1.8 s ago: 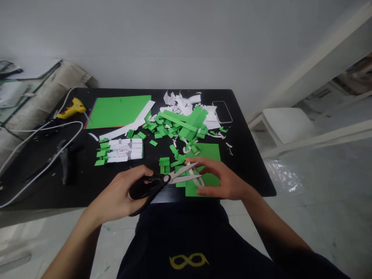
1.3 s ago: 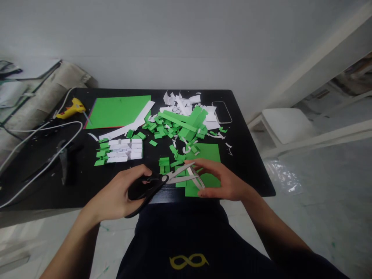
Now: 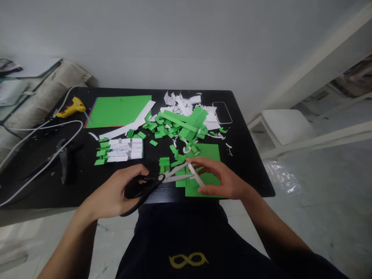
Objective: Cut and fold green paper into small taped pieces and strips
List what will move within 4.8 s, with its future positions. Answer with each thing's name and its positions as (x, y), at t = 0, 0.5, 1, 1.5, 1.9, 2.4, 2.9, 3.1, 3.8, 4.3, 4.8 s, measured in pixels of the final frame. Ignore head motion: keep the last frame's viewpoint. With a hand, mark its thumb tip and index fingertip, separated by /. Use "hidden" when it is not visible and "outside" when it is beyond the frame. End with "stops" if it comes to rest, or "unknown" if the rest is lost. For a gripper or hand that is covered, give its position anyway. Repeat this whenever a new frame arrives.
black-handled scissors: (155, 183) (153, 183) (154, 178) (155, 181) (157, 181) (157, 180) (157, 179) (157, 178) (145, 167) (142, 167) (141, 169)
thin roll of double-sided tape: (196, 176) (195, 174) (193, 171) (193, 170) (192, 171) (192, 174) (191, 174) (192, 175) (202, 165) (216, 164) (216, 165)
left hand: (146, 191)/(146, 182) (144, 192)/(144, 183) (146, 185)/(146, 174) (147, 189)/(148, 184) (147, 190)/(149, 184) (148, 188)/(149, 182) (146, 186)/(148, 181) (145, 185)/(145, 183) (139, 179)/(135, 177) (136, 176)/(133, 175) (167, 173)/(169, 170)
right hand: (197, 194)/(186, 160) (197, 190)/(187, 158) (195, 187)/(187, 162) (194, 187)/(187, 159) (193, 188)/(185, 160) (193, 183)/(185, 159) (192, 182)/(184, 158) (192, 183)/(184, 160) (202, 179)/(200, 152) (206, 169)/(205, 149) (198, 180)/(182, 161)

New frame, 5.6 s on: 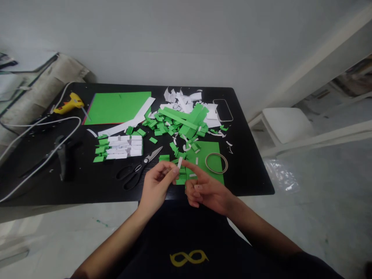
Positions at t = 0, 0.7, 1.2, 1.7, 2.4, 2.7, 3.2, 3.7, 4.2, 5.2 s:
small folded green paper piece: (194, 179) (194, 179) (196, 180) (191, 161) (190, 172) (188, 172) (187, 173) (192, 170) (190, 179) (190, 187)
short white tape strip: (180, 163) (173, 169) (172, 169) (185, 175) (185, 171) (184, 171) (184, 171) (190, 169) (186, 176) (188, 184)
left hand: (178, 167)/(177, 172) (169, 174)/(168, 180) (168, 174)/(167, 181) (182, 181)/(181, 187) (183, 175)/(183, 181) (182, 175)/(182, 181) (182, 174)/(181, 181) (181, 174)/(173, 188) (184, 178)/(183, 184) (184, 187)/(183, 192)
right hand: (192, 190)/(180, 162) (193, 180)/(189, 172) (197, 181)/(193, 180) (191, 168)/(189, 163) (183, 170)/(188, 166) (183, 172)/(188, 166) (181, 171)/(188, 168) (190, 165)/(196, 165) (186, 176)/(191, 171) (188, 183)/(190, 178)

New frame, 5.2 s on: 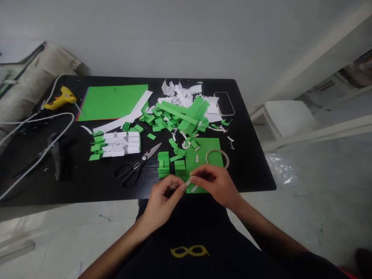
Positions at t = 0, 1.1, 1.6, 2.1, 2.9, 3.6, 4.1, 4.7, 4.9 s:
small folded green paper piece: (191, 185) (190, 178) (189, 176) (186, 177) (185, 176) (185, 174) (184, 173) (180, 172) (180, 170)
short white tape strip: (188, 182) (187, 176) (186, 173) (184, 175) (183, 174) hidden hidden hidden hidden
left hand: (184, 184)/(184, 190) (183, 182)/(183, 187) (182, 181)/(183, 185) (182, 180)/(183, 185) (182, 182)/(184, 187) (177, 178)/(176, 183) (177, 178)/(176, 181) (183, 180)/(180, 185) (182, 179)/(181, 183)
right hand: (188, 181)/(190, 176) (191, 175)/(190, 177) (189, 176)/(188, 178) (190, 178)/(182, 179) (189, 178)/(184, 181) (206, 153)/(204, 154) (186, 175)/(190, 167) (186, 173)/(188, 173) (186, 172)/(187, 171)

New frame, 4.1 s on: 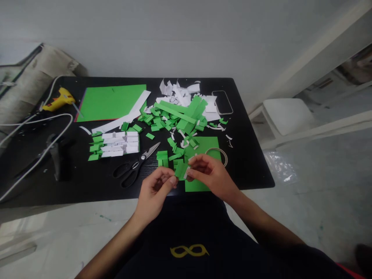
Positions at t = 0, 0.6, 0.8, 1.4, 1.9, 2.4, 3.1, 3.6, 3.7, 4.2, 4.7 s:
small folded green paper piece: (182, 171) (179, 170) (178, 169) (178, 168) (177, 168) (177, 168) (178, 169) (180, 169) (180, 169) (177, 168) (160, 165)
left hand: (175, 177)/(175, 179) (181, 178)/(179, 183) (181, 177)/(180, 182) (181, 177)/(180, 179) (179, 175)/(177, 179) (178, 176)/(177, 178) (179, 176)/(178, 179) (180, 177)/(178, 180) (180, 176)/(178, 179) (180, 177)/(176, 181) (162, 172)/(160, 178)
right hand: (184, 173)/(189, 165) (184, 172)/(186, 171) (184, 171)/(185, 170) (184, 170)/(184, 169) (183, 172)/(180, 174) (183, 174)/(176, 175) (183, 175)/(179, 178) (184, 174)/(181, 179) (184, 174)/(181, 179) (189, 172)/(188, 178) (201, 155)/(197, 156)

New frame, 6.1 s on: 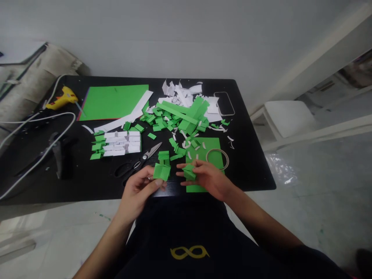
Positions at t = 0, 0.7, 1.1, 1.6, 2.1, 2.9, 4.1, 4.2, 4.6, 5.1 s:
small folded green paper piece: (162, 172) (168, 172) (173, 173) (173, 173) (168, 168) (176, 184) (174, 186) stops
chain of folded green paper: (189, 172) (185, 172) (189, 174) (187, 179) (184, 179) (192, 194) stops
left hand: (161, 179)/(160, 182) (168, 179)/(169, 182) (174, 181)/(174, 185) (173, 179)/(173, 183) (167, 175)/(166, 176) (165, 178)/(175, 177) (176, 194)/(177, 183) stops
right hand: (190, 169)/(197, 171) (182, 179)/(191, 170) (178, 184)/(188, 173) (186, 176)/(184, 178) (180, 180)/(182, 179) (181, 172)/(183, 192) (176, 186)/(179, 187) (176, 187)/(178, 188) (176, 182)/(180, 190) (177, 181)/(180, 191)

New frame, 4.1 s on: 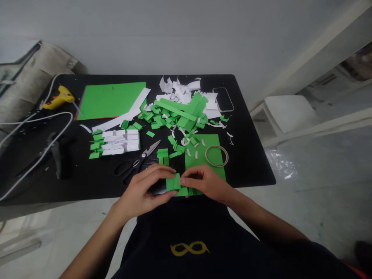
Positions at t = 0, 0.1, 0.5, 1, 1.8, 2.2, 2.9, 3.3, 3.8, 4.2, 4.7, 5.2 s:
small folded green paper piece: (173, 183) (173, 183) (172, 183) (173, 184) (169, 186) (172, 188) (172, 187) (173, 197) (176, 198) (177, 198) (176, 185) (177, 183)
chain of folded green paper: (188, 190) (188, 190) (187, 190) (189, 191) (187, 191) (188, 183) (188, 183) (189, 183) (188, 178) stops
left hand: (175, 191)/(176, 180) (175, 189)/(176, 180) (171, 190)/(176, 182) (173, 191)/(176, 182) (169, 193)/(171, 183) (173, 196)/(175, 186) (173, 195)/(175, 185) (174, 205)/(177, 195) (177, 206)/(182, 196) (179, 206)/(182, 196) (176, 194)/(179, 183) (176, 191)/(180, 181)
right hand: (175, 183)/(178, 184) (175, 184)/(178, 185) (175, 179)/(179, 187) (176, 178)/(180, 188) (177, 183)/(176, 183) (180, 192)/(176, 176) (184, 186)/(179, 170) (181, 185)/(184, 181) (183, 184)/(185, 170) (181, 181)/(181, 172) (183, 181)/(184, 172) (183, 182)/(184, 173)

